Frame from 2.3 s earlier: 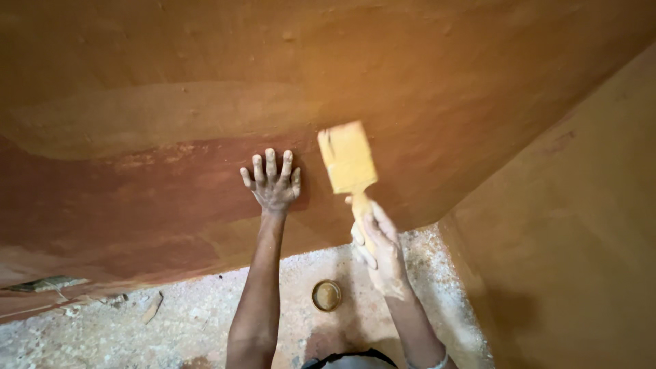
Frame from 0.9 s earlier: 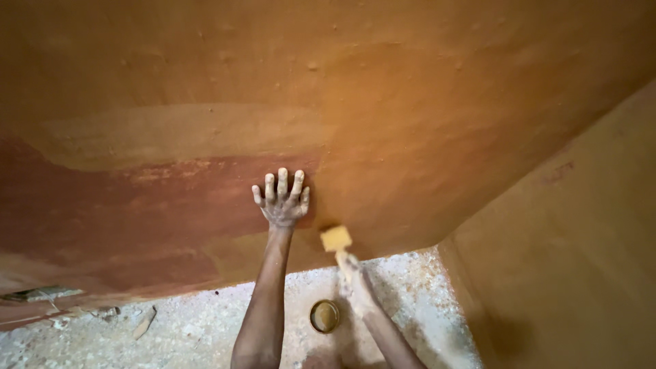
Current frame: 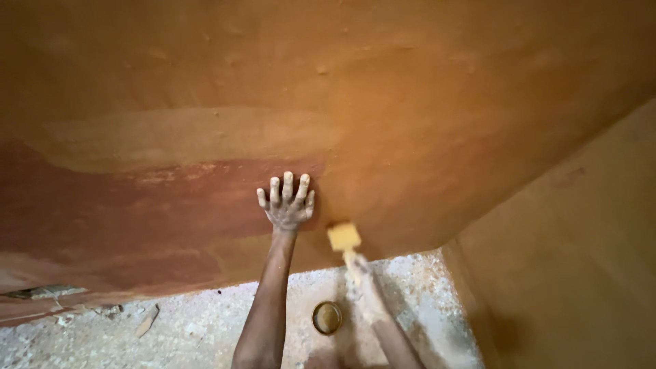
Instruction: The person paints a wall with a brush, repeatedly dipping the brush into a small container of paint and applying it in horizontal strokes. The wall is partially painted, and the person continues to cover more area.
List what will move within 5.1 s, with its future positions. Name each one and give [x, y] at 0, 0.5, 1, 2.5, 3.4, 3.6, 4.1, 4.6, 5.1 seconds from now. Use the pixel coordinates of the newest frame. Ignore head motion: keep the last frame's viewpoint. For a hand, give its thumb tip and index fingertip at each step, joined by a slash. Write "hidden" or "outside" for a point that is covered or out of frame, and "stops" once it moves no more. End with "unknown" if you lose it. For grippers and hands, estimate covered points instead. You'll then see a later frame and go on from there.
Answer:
wide yellow paintbrush: [345, 242] [352, 192] [360, 202] [352, 234] [358, 241] [404, 162] [359, 236] [384, 151] [364, 219]
left hand: [310, 189]/[305, 174] [310, 189]/[305, 175] [309, 188]/[304, 174] [313, 193]/[308, 179] [308, 188]/[302, 173] [307, 183]/[299, 168] [307, 191]/[302, 168] [307, 209]/[305, 182] [311, 219]/[309, 189]
right hand: [350, 259]/[344, 253] [358, 231]/[351, 214] [370, 242]/[360, 226] [355, 256]/[348, 246] [365, 263]/[362, 257] [415, 224]/[401, 198] [365, 260]/[361, 249] [394, 205]/[384, 185] [374, 238]/[367, 235]

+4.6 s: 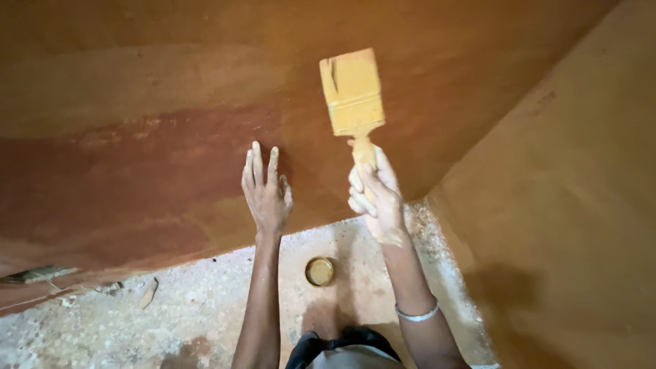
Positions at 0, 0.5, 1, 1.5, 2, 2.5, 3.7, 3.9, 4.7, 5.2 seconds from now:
wide yellow paintbrush: [356, 110] [346, 183] [345, 193] [340, 233] [328, 258] [326, 261] [324, 264] [328, 267] [325, 258] [330, 268]
left hand: [281, 179]/[275, 150] [288, 189]/[282, 158] [290, 195]/[281, 166] [298, 232]/[291, 223] [311, 283]/[307, 280] [312, 276]/[310, 276] [314, 281]/[304, 279] stops
right hand: [369, 170]/[358, 148] [357, 202]/[350, 199] [356, 215]/[352, 207] [349, 249]/[349, 237] [333, 268]/[336, 263] [332, 265]/[334, 263] [333, 268]/[332, 266] [340, 272]/[339, 268] [339, 270]/[338, 261] [349, 289]/[341, 275]

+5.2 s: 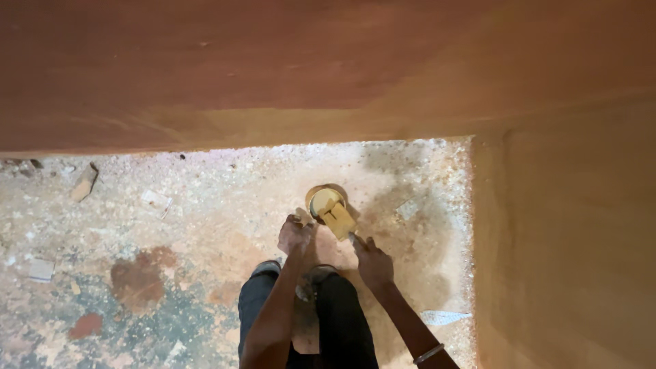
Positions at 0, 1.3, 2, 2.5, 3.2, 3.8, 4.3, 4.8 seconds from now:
wide yellow paintbrush: [339, 220] hidden hidden hidden hidden outside outside hidden
left hand: [313, 223]/[299, 219] outside unknown
right hand: [359, 251]/[353, 233] outside unknown

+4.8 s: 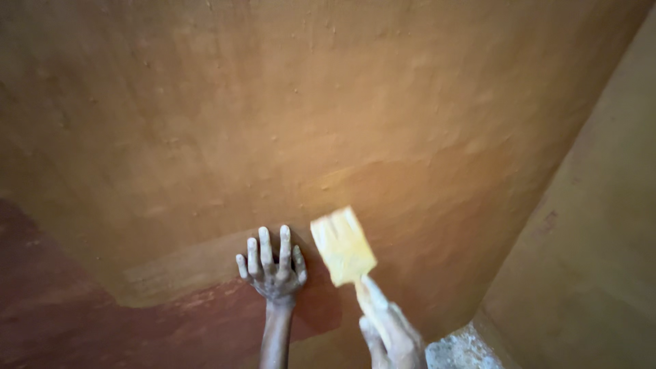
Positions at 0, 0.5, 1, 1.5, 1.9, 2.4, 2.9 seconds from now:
wide yellow paintbrush: [347, 258] [358, 241] [377, 215] [372, 205] [338, 222] [332, 230] [338, 240]
left hand: [294, 244]/[285, 228] [293, 243]/[285, 227] [291, 245]/[285, 228] [291, 245]/[284, 229] [296, 243]/[290, 226] [302, 245]/[299, 228] [303, 245]/[296, 228]
right hand: [366, 314]/[369, 275] [373, 298]/[378, 266] [385, 281]/[391, 250] [385, 272]/[390, 244] [351, 289]/[357, 260] [346, 290]/[348, 259] [349, 295]/[353, 261]

